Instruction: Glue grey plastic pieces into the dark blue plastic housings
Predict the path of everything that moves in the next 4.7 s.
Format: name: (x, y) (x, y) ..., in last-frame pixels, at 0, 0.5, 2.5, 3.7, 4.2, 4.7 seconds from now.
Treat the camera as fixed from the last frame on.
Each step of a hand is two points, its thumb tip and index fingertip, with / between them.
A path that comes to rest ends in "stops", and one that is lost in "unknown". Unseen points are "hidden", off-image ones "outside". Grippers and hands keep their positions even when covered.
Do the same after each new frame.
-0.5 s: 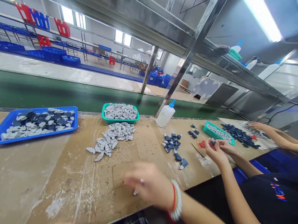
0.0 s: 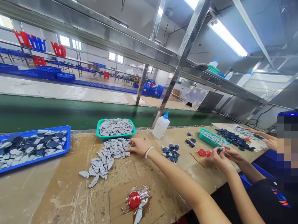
grey plastic piece: (128, 147) (147, 152) (157, 199) hidden hidden hidden
grey plastic piece: hidden (137, 151) (137, 151) (137, 151) (134, 149) (167, 191)
right hand: (126, 150)/(130, 145) (146, 156)/(144, 152) (159, 205)/(157, 201) outside (131, 149)/(133, 149) (165, 195)/(165, 192)

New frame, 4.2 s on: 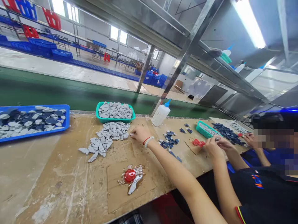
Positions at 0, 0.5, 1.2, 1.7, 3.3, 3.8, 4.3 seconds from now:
grey plastic piece: (132, 134) (160, 170) (145, 177) (149, 176) hidden hidden hidden
right hand: (129, 133)/(130, 133) (158, 174)/(158, 172) (145, 183)/(143, 183) (149, 182)/(148, 177) (106, 157)/(105, 151) (92, 158)/(95, 156) (206, 126)/(205, 123)

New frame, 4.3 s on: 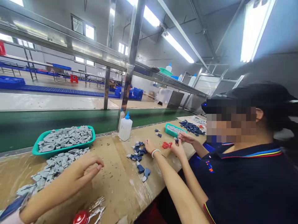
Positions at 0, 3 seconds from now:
left hand: (100, 169)/(102, 171) outside
right hand: (162, 134)/(162, 131) outside/(94, 223)

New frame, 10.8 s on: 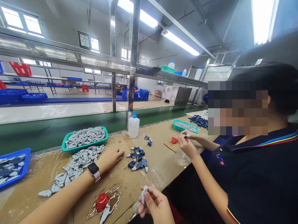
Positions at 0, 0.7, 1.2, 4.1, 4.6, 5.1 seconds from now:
grey plastic piece: (144, 194) (115, 205) (101, 215) hidden hidden hidden
grey plastic piece: hidden hidden hidden (126, 205) (114, 203) (110, 205)
dark blue plastic housing: hidden hidden hidden (128, 164) (110, 188) outside
right hand: (145, 192)/(137, 190) (117, 211)/(113, 212) (105, 220)/(102, 210) (128, 213)/(127, 204) (118, 209)/(114, 210) (110, 211)/(108, 208)

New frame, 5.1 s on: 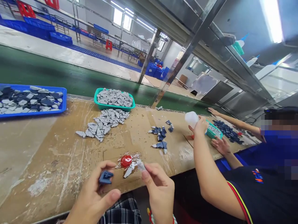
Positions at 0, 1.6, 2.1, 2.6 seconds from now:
grey plastic piece: hidden hidden (121, 121) (166, 170)
right hand: (141, 172)/(140, 168) (118, 126)/(117, 123) (116, 122)/(118, 121) (162, 180)/(156, 166)

